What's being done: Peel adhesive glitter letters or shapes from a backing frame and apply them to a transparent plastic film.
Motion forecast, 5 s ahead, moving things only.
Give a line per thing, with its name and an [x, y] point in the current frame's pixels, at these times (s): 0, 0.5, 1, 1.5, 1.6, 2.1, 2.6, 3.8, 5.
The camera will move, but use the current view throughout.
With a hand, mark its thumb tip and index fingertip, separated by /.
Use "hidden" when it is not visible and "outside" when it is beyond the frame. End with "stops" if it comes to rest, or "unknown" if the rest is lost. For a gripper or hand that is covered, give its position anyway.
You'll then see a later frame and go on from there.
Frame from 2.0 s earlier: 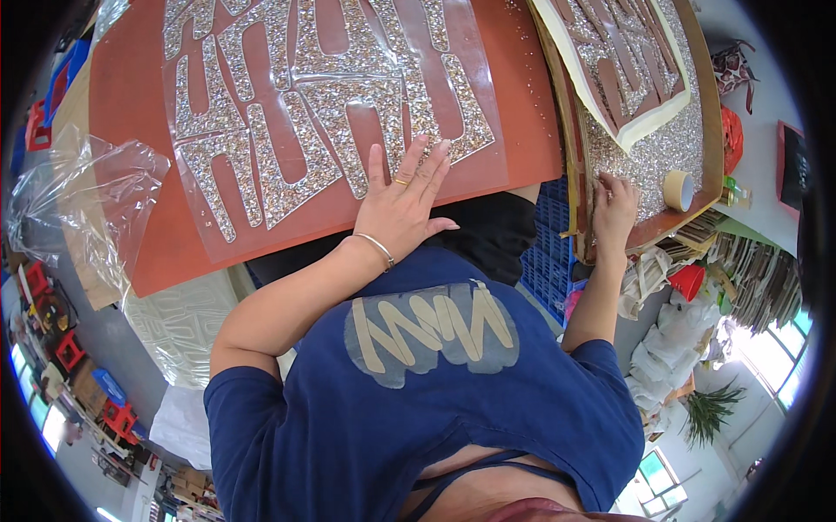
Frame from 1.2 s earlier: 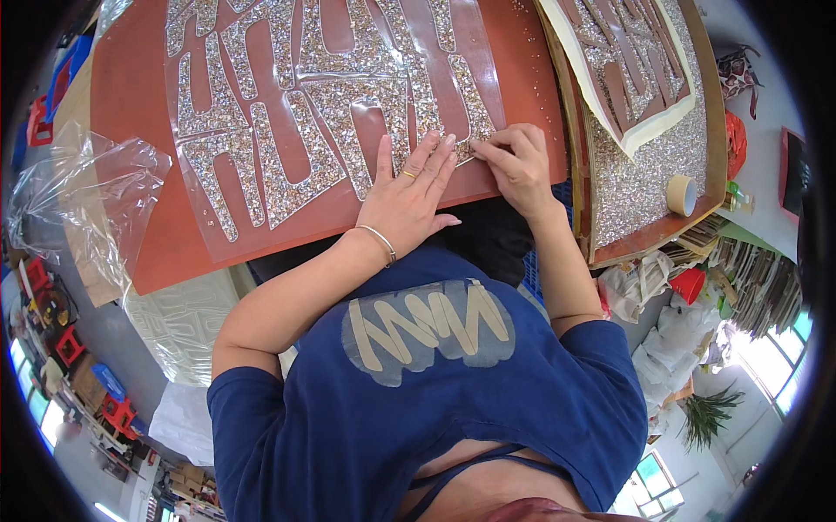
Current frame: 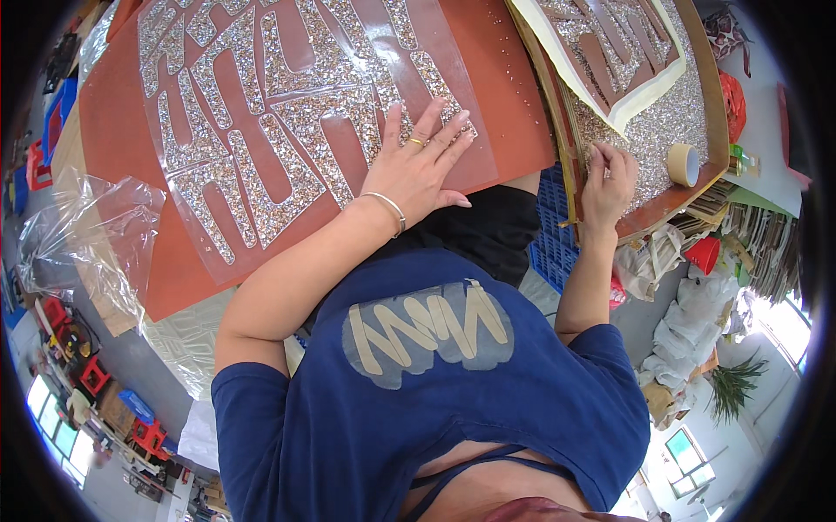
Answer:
left hand: [465, 203]/[465, 135] [439, 225]/[431, 157] [451, 224]/[435, 150] [468, 211]/[462, 139] [457, 221]/[446, 148] [470, 214]/[457, 141] [448, 225]/[427, 162] [423, 231]/[398, 173] [346, 244]/[306, 202]
right hand: [594, 150]/[595, 145] [467, 150]/[459, 142] [481, 138]/[475, 128] [489, 142]/[487, 129] [481, 143]/[476, 128] [603, 150]/[606, 137] [605, 153]/[608, 151] [443, 176]/[439, 169] [565, 142]/[566, 128]

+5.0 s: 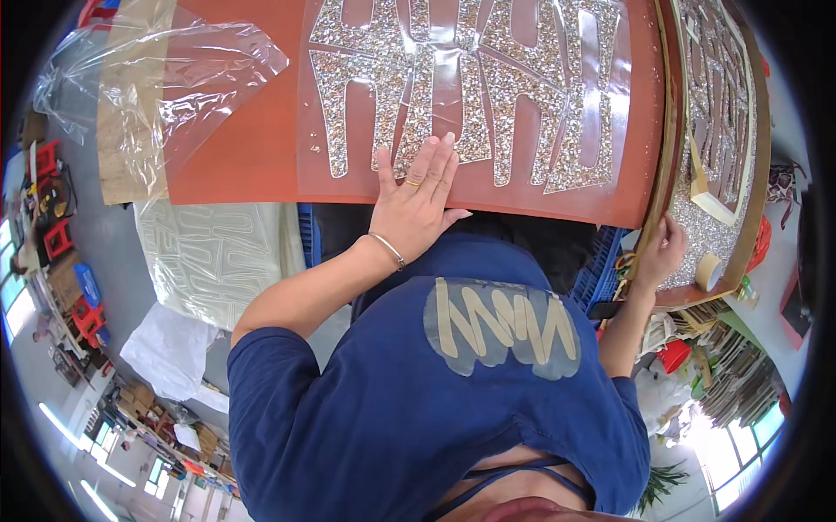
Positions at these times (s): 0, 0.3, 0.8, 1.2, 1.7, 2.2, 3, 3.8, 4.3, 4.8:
clear sheet with glitter shapes: [468, 34] [468, 34] [468, 34] [468, 34] [468, 34] [468, 34] [468, 34] [477, 16] [503, 20] [502, 27]
left hand: [462, 213]/[452, 155] [439, 229]/[433, 176] [481, 211]/[471, 148] [480, 208]/[472, 145] [484, 201]/[476, 141] [440, 186]/[449, 171] [278, 149]/[278, 134] [296, 156]/[294, 139] [278, 151]/[267, 133] [271, 149]/[262, 129]
right hand: [656, 220]/[660, 211] [668, 243]/[672, 235] [663, 227]/[665, 220] [663, 219]/[664, 217] [667, 208]/[668, 207] [672, 206]/[671, 208] [601, 78]/[604, 79] [606, 77]/[612, 78] [604, 81]/[601, 68] [585, 86]/[584, 75]

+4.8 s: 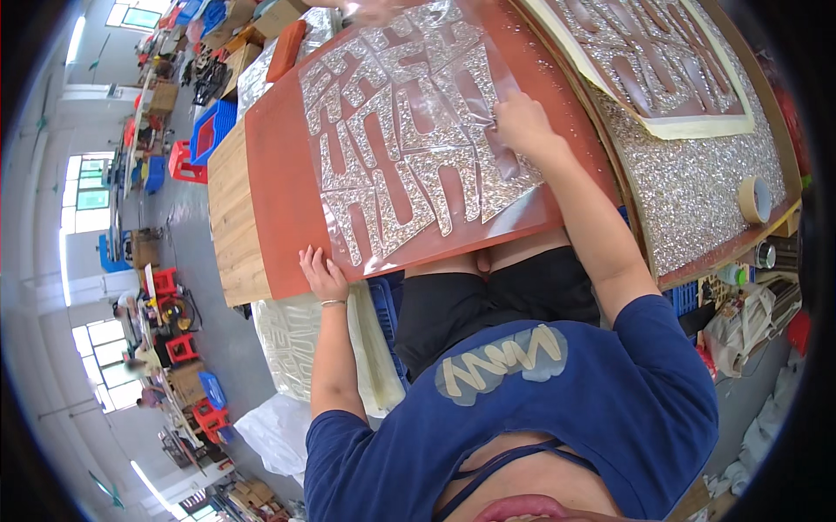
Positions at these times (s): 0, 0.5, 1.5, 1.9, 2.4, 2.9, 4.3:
thin transparent plastic film: [385, 26] [385, 27] [383, 30] [370, 82] [390, 113] [402, 118] [425, 112]
left hand: [328, 262]/[320, 251] [331, 261]/[320, 251] [356, 81]/[377, 71] [329, 118]/[345, 97] [360, 149]/[375, 143] [327, 153]/[343, 152] [351, 210]/[359, 208]
right hand: [502, 124]/[502, 116] [588, 90]/[558, 85] [449, 96]/[440, 95] [486, 57]/[469, 60] [469, 154]/[456, 139] [495, 194]/[481, 172] [605, 168]/[588, 141]

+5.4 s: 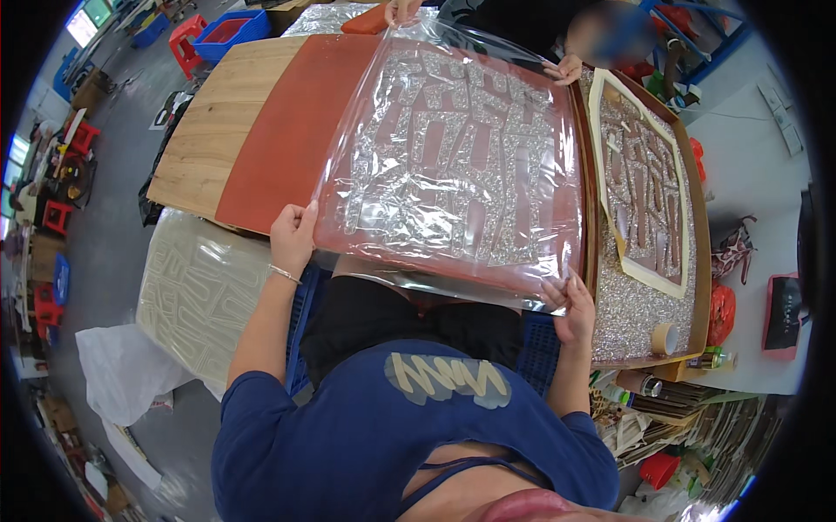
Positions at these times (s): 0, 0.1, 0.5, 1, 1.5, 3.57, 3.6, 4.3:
left hand: [313, 204]/[310, 220] [318, 205]/[315, 220] [322, 215]/[316, 233] [324, 219]/[315, 230] [329, 216]/[316, 225] [354, 208]/[333, 181] [354, 207]/[334, 180] [345, 219]/[344, 215]
right hand: [575, 279]/[564, 266] [575, 282]/[565, 269] [559, 273]/[553, 270] [543, 272]/[552, 265] [540, 273]/[551, 262] [466, 201]/[486, 175] [443, 190]/[457, 160] [496, 92]/[518, 81]

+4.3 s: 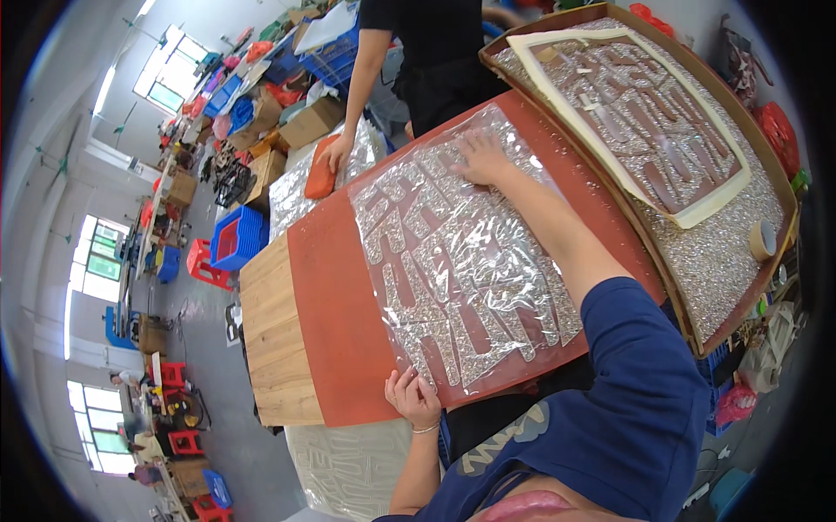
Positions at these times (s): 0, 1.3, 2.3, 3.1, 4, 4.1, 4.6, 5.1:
left hand: [422, 381]/[420, 377] [421, 387]/[423, 381] [410, 381]/[411, 376] [408, 375]/[403, 371] [410, 375]/[408, 368] [408, 374]/[408, 368] [375, 377]/[390, 371] [379, 377]/[376, 378]
right hand: [457, 162]/[463, 132] [407, 178]/[414, 151] [548, 293]/[533, 256] [574, 365]/[550, 352] [571, 359]/[549, 352] [571, 359]/[549, 352] [569, 358]/[548, 350] [567, 369]/[544, 358]

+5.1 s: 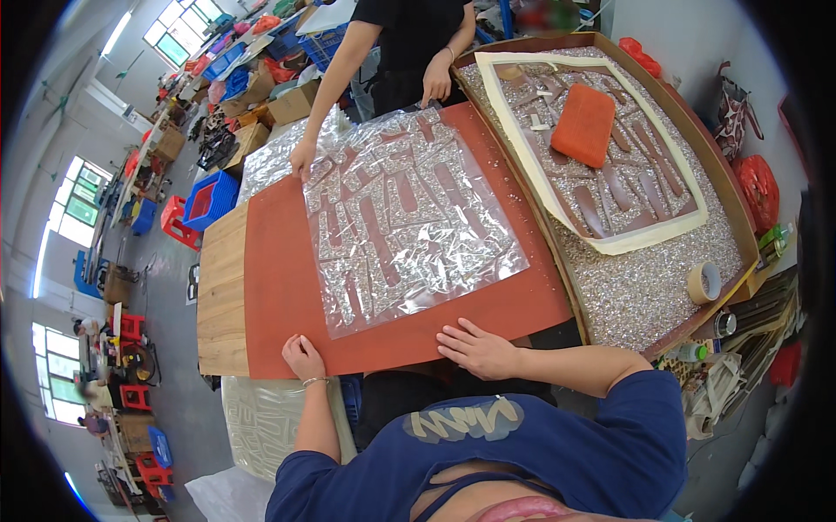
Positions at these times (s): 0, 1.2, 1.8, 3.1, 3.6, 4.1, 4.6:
left hand: [302, 337]/[300, 339] [295, 334]/[294, 338] [292, 339]/[290, 344] [294, 341]/[292, 344] [314, 364]/[306, 364] [344, 413]/[312, 409] [324, 417]/[317, 409]
right hand: [466, 364]/[443, 347] [467, 361]/[443, 345] [469, 362]/[444, 347] [467, 360]/[444, 346] [476, 345]/[453, 336] stops

